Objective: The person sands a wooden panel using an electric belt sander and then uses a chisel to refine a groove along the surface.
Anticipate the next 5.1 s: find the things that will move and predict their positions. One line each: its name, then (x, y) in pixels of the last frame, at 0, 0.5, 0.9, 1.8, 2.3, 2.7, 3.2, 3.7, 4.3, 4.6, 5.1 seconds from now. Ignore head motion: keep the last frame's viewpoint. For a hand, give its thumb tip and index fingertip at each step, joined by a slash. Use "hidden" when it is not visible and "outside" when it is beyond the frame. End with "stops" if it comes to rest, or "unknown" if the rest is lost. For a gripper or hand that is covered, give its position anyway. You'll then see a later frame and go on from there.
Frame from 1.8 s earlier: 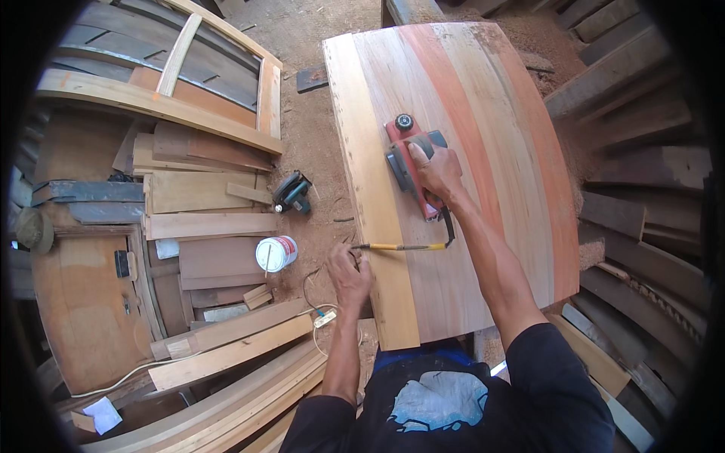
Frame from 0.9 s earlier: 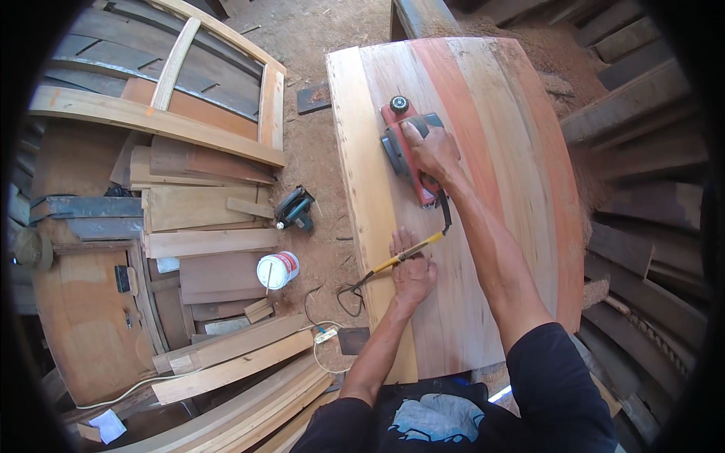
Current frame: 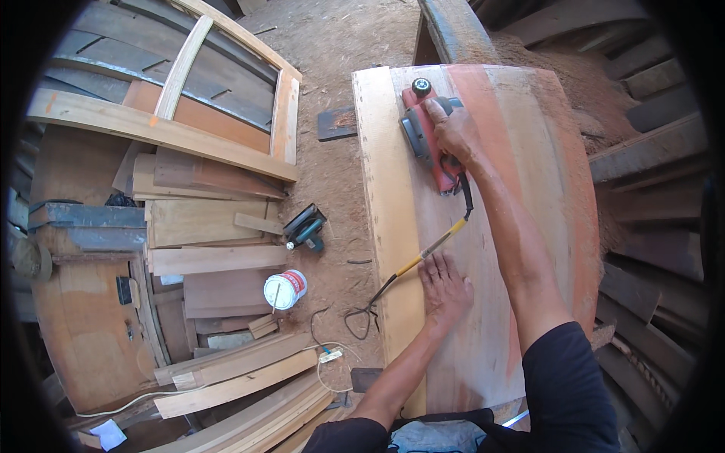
red and gray corded electric planer: (432, 128) (424, 100) (418, 72) (517, 358) (478, 398) (447, 430) (445, 412) (443, 388) (446, 355) (443, 337) (442, 296)
left hand: (467, 282)/(441, 252) (471, 283)/(446, 255) (473, 284)/(448, 255) (377, 339)/(351, 324) (386, 419)/(386, 409) (378, 380)/(384, 376) (375, 380)/(390, 380) (414, 411)/(420, 398) (371, 412)/(366, 411) (354, 394)/(349, 394) (354, 379)/(349, 378)
right hand: (427, 104)/(443, 123) (420, 62)/(427, 83) (414, 37)/(423, 62) (526, 361)/(518, 355) (477, 406)/(474, 395) (443, 445)/(449, 424) (439, 423)/(447, 408) (438, 397)/(447, 384) (442, 362)/(450, 350) (438, 341)/(445, 331) (440, 291)/(445, 286)

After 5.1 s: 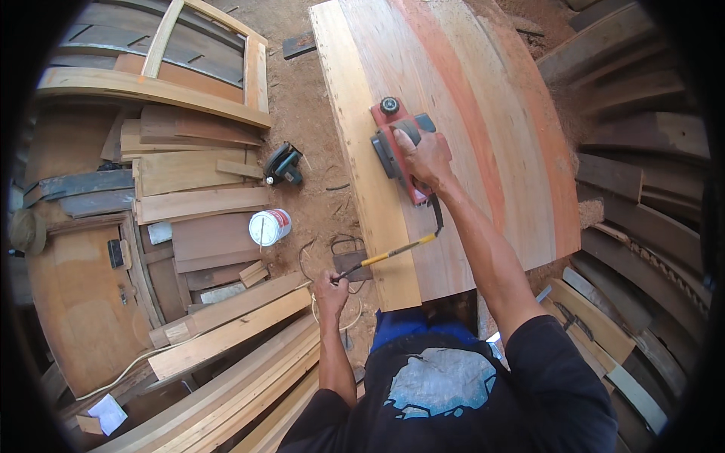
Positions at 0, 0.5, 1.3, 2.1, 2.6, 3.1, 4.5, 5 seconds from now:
red and gray corded electric planer: (403, 145) (393, 108) (370, 56) (356, 24) (354, 4) (439, 85) (473, 255) (467, 277)
left hand: (341, 279)/(336, 279) (358, 235)/(347, 225) (422, 155)/(392, 130) (432, 154)/(402, 131) (438, 153)/(408, 131) (433, 149)/(406, 125) (381, 174)/(380, 167) (345, 249)/(347, 239)
right hand: (397, 132)/(406, 141) (383, 93)/(394, 104) (360, 38)/(378, 57) outside/(364, 16) outside (460, 69)/(449, 81) (479, 265)/(472, 257) (467, 292)/(465, 281)

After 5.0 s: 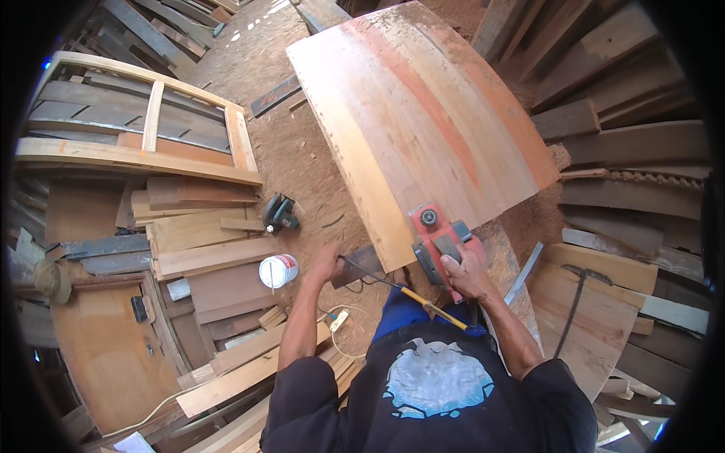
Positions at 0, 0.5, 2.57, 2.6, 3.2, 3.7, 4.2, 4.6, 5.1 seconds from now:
red and gray corded electric planer: (442, 248) (430, 265) (366, 127) (366, 127) (352, 104) (341, 84) (332, 71) (325, 61) (316, 53)
left hand: (338, 261)/(338, 252) (335, 327)/(331, 322) (336, 252)/(326, 244) (340, 248)/(329, 239) (407, 205)/(388, 179) (387, 158)/(360, 141) (388, 131)/(360, 121) (392, 135)/(365, 125) (394, 135)/(365, 126)
right hand: (443, 258)/(444, 254) (429, 278)/(438, 269) (355, 116)/(371, 124) (356, 114)/(372, 122) (342, 89)/(357, 100) (329, 70)/(347, 80) (321, 58)/(337, 67) (315, 46)/(332, 56) (305, 33)/(319, 46)

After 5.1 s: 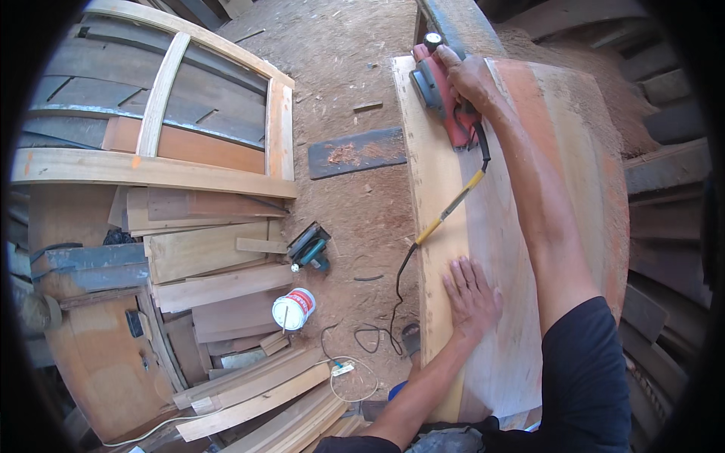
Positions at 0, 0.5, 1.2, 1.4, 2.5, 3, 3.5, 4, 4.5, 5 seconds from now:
red and gray corded electric planer: (444, 93) (458, 84) (526, 351) (516, 384) (446, 428) (450, 403) (453, 359) (456, 310) (454, 241) (446, 157)
left hand: (496, 292)/(470, 261) (500, 291)/(475, 262) (482, 309)/(484, 277) (465, 354)/(462, 327) (377, 420)/(372, 410) (370, 401)/(367, 397) (371, 381)/(365, 380) (390, 365)/(385, 362) (479, 366)/(480, 344) (483, 303)/(460, 272)
right hand: (441, 48)/(452, 81) (467, 43)/(461, 64) (542, 359)/(531, 335) (521, 392)/(514, 372) (438, 442)/(449, 427) (442, 416)/(452, 397) (448, 369)/(457, 349) (455, 312)/(459, 296) (451, 229)/(458, 223) (446, 133)/(459, 149)

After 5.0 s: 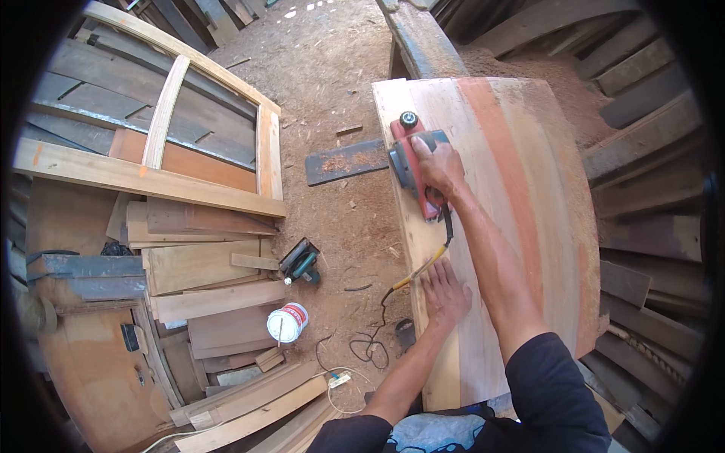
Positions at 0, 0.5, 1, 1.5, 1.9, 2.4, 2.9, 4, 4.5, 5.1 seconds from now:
red and gray corded electric planer: (418, 161) (405, 114) (401, 89) (481, 231) (499, 335) (454, 408) (435, 421) (424, 339) (422, 287) (408, 200)
left hand: (465, 286)/(441, 259) (469, 291)/(445, 265) (472, 292)/(449, 266) (467, 286)/(448, 259) (405, 322)/(386, 302) (363, 412)/(357, 405) (368, 416)/(363, 409) (360, 374)/(353, 362) (388, 344)/(388, 336) (428, 297)/(425, 297)
right hand: (416, 141)/(428, 154) (401, 85)/(412, 98) (397, 58)/(405, 78) (503, 224)/(487, 219) (506, 340)/(496, 330) (454, 417)/(454, 405) (430, 434)/(435, 419) (419, 345)/(427, 328) (419, 285)/(423, 274) (402, 183)/(411, 192)

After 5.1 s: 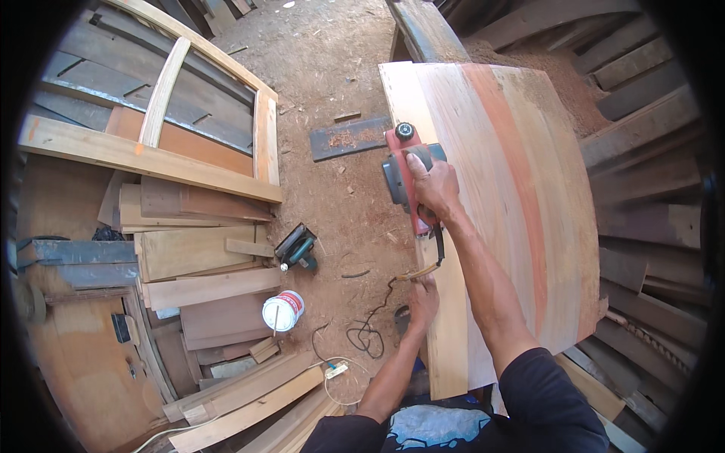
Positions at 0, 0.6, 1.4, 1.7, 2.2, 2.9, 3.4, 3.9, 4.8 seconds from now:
red and gray corded electric planer: (413, 173) (394, 105) (436, 162) (496, 277) (546, 373) (541, 421) outside outside (518, 413)
left hand: (431, 276)/(427, 277) (435, 281)/(423, 284) (439, 278)/(424, 279) (423, 269)/(407, 272) (313, 369)/(304, 361) (431, 363)/(423, 342) (440, 354)/(443, 328) (452, 351)/(446, 323) (438, 376)/(440, 350)
right hand: (409, 156)/(416, 167) (389, 73)/(403, 92) (451, 140)/(442, 148) (515, 269)/(501, 263) (555, 371)/(548, 364) (554, 419)/(548, 413) outside outside (524, 412)/(517, 411)

